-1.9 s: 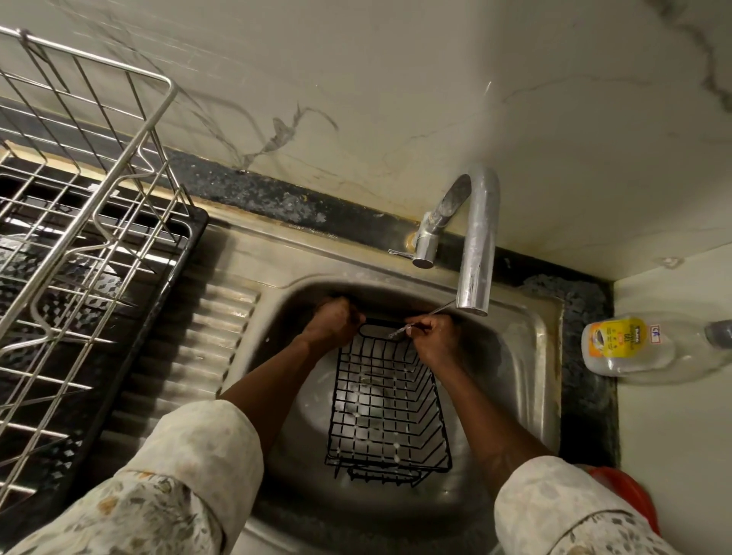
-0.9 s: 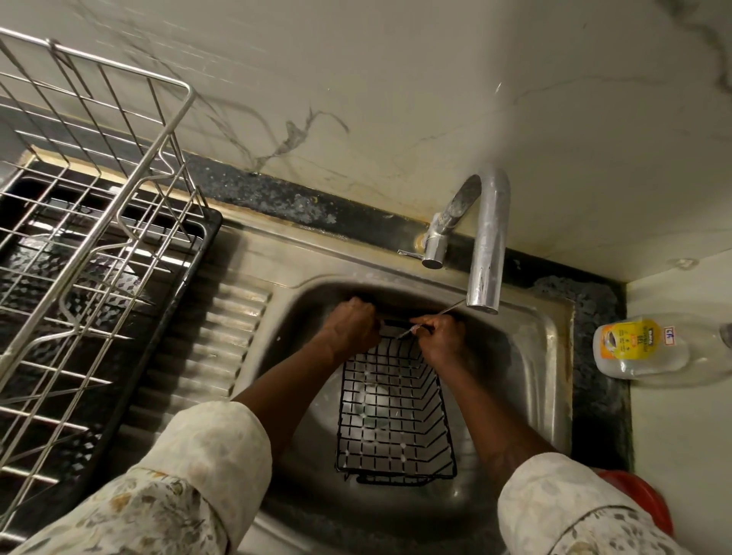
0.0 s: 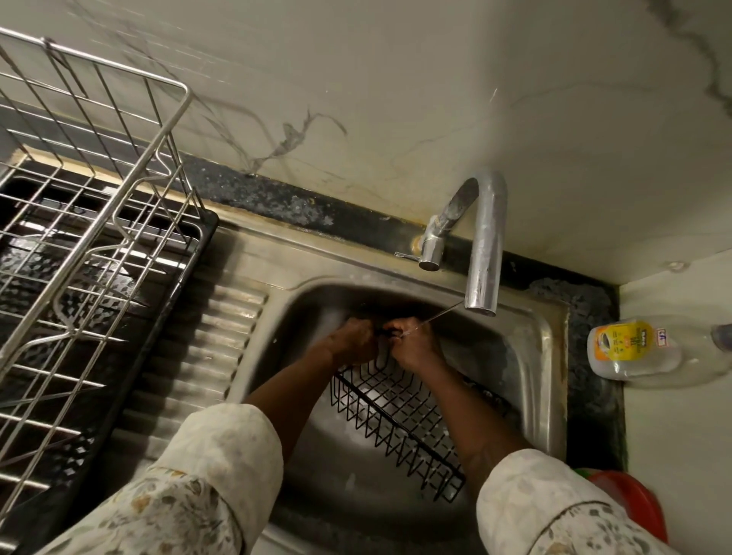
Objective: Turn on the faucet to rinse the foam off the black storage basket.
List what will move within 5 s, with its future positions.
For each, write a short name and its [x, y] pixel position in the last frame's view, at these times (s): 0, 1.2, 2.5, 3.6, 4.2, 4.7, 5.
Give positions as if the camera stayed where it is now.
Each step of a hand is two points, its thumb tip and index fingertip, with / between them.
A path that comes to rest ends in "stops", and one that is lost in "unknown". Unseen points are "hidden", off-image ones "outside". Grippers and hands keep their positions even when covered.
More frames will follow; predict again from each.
black wire storage basket: [414, 412] [391, 388] [383, 384] [377, 381] [373, 389] [383, 380] [390, 373]
left hand: [372, 340]/[370, 346] [352, 336]/[351, 334] [340, 335]/[339, 350] [337, 329]/[331, 338] [336, 333]/[324, 343] [342, 337]/[335, 348] [360, 334]/[352, 359]
right hand: [391, 343]/[381, 329] [377, 335]/[374, 332] [405, 339]/[403, 335] [390, 339]/[387, 329] [408, 348]/[393, 335] [413, 325]/[409, 353] [440, 303]/[429, 347]

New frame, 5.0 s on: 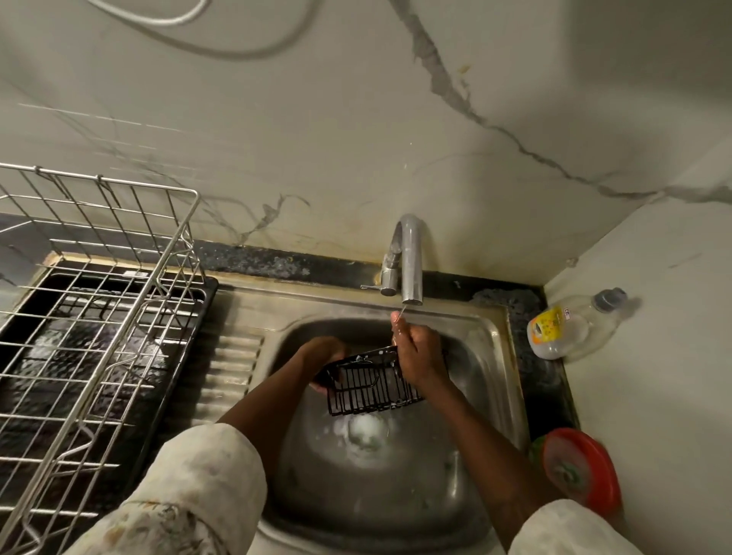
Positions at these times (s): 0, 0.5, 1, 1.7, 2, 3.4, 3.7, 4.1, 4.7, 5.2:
black wire storage basket: [372, 381] [384, 368] [394, 365] [393, 371] [393, 368] [390, 377] [390, 372] [365, 368] [369, 367] [391, 369]
left hand: [344, 358]/[340, 378] [413, 301]/[402, 332] [390, 301]/[380, 334] [394, 308]/[382, 334] [429, 324]/[414, 334] [383, 303]/[383, 325] [370, 296]/[383, 328] [404, 305]/[403, 328] [410, 318]/[409, 346] [344, 328]/[343, 338]
right hand: [398, 314]/[397, 351] [413, 299]/[400, 322] [435, 301]/[419, 327] [439, 307]/[426, 338] [446, 308]/[427, 332] [393, 298]/[398, 327] [404, 300]/[408, 336] [414, 303]/[401, 331] [443, 306]/[425, 334] [446, 302]/[434, 335]

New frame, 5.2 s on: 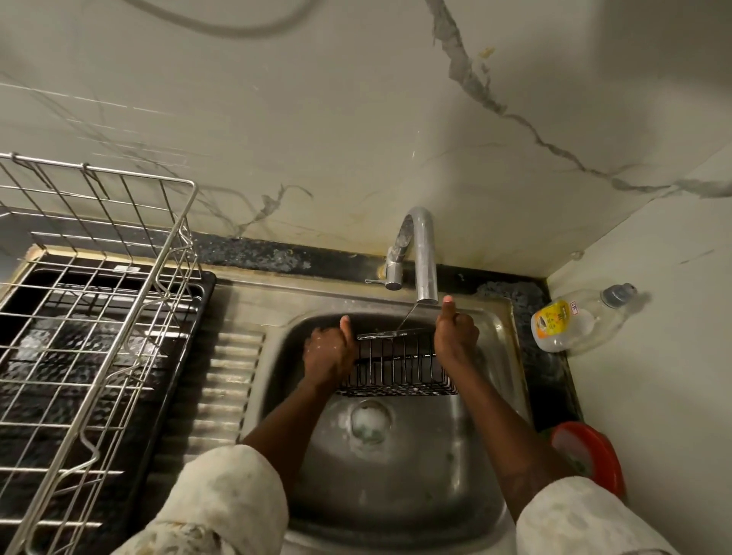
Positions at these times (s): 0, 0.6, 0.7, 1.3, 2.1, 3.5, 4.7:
black wire storage basket: [396, 365] [395, 371] [395, 372] [384, 370] [389, 370] [390, 372] [378, 366]
left hand: [347, 324]/[345, 333] [380, 325]/[379, 346] [342, 325]/[341, 341] [429, 337]/[425, 347] [393, 333]/[380, 341] [427, 321]/[413, 343] [388, 313]/[391, 343]
right hand: [452, 297]/[439, 331] [466, 314]/[450, 343] [467, 313]/[451, 343] [451, 305]/[441, 333] [398, 315]/[392, 346] [443, 303]/[422, 329] [436, 307]/[425, 337]

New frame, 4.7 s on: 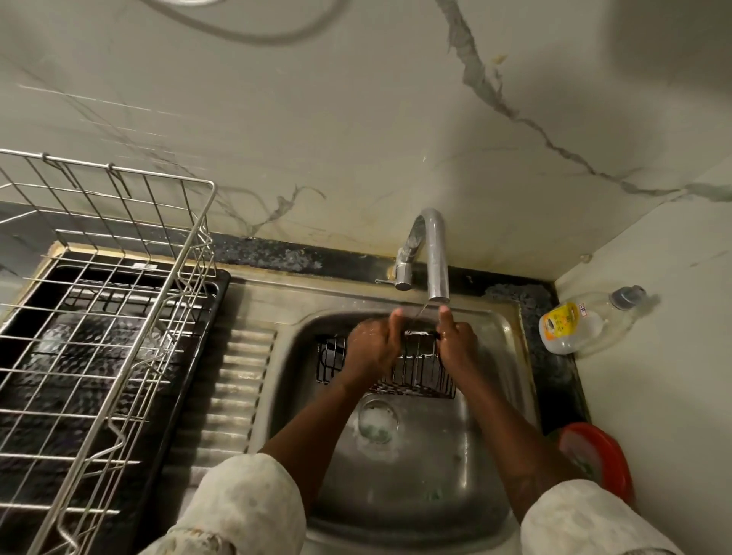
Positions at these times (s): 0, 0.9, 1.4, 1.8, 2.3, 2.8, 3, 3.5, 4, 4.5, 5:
black wire storage basket: [389, 365] [402, 369] [390, 364] [400, 364] [387, 372] [388, 368] [394, 371] [394, 365] [406, 364] [415, 369] [409, 377]
left hand: [398, 312]/[402, 342] [362, 315]/[359, 351] [444, 315]/[443, 339] [402, 318]/[403, 335] [403, 353]/[406, 355] [390, 345]/[386, 353] [381, 333]/[381, 334] [418, 320]/[412, 327] [400, 304]/[392, 327] [426, 315]/[417, 329] [412, 315]/[403, 332]
right hand: [446, 307]/[435, 337] [463, 311]/[449, 338] [460, 309]/[450, 331] [440, 299]/[433, 336] [412, 332]/[414, 354] [396, 350]/[390, 358] [401, 339]/[410, 363] [423, 309]/[408, 332] [450, 317]/[434, 333] [454, 324]/[436, 332] [439, 299]/[420, 320]

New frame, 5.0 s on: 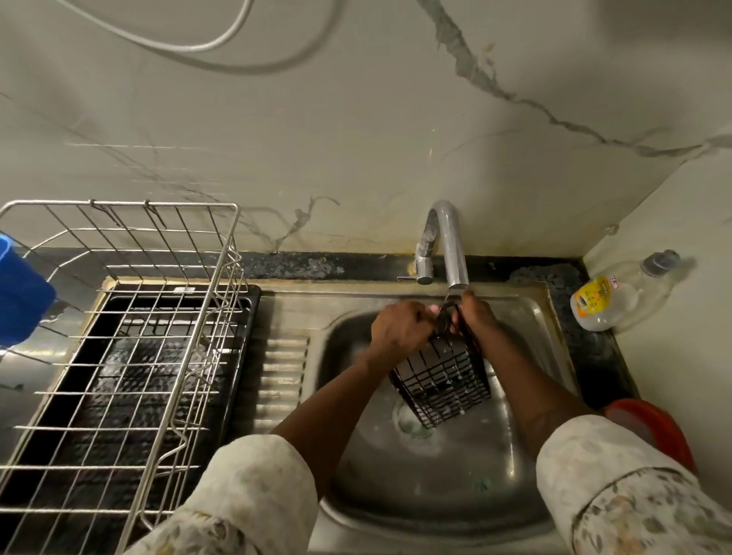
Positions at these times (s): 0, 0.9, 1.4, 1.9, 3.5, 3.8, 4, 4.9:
black wire storage basket: [440, 368] [407, 367] [414, 359] [417, 359] hidden [416, 358] [419, 361] [422, 349]
left hand: [437, 307]/[430, 324] [354, 332]/[348, 347] [375, 314]/[372, 340] [372, 317]/[368, 342] unknown
right hand: [462, 289]/[446, 312] [438, 323]/[439, 338] [437, 302]/[431, 326] [433, 308]/[439, 318] unknown

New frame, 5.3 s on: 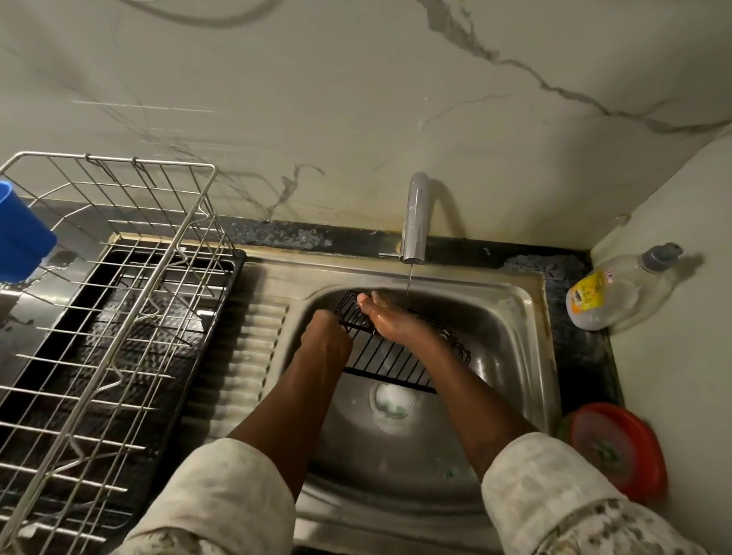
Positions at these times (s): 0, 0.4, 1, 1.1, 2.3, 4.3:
black wire storage basket: [395, 342] [383, 339] [387, 342] [384, 340] [377, 343] [353, 346]
left hand: [346, 292]/[339, 285] [328, 295]/[322, 318] [331, 290]/[325, 315] [329, 290]/[323, 315] [319, 306]/[325, 324] [295, 323]/[301, 335]
right hand: [369, 293]/[380, 294] [417, 310]/[428, 323] [428, 316]/[431, 325] [412, 305]/[420, 313] [414, 308]/[438, 317] [380, 315]/[400, 318]

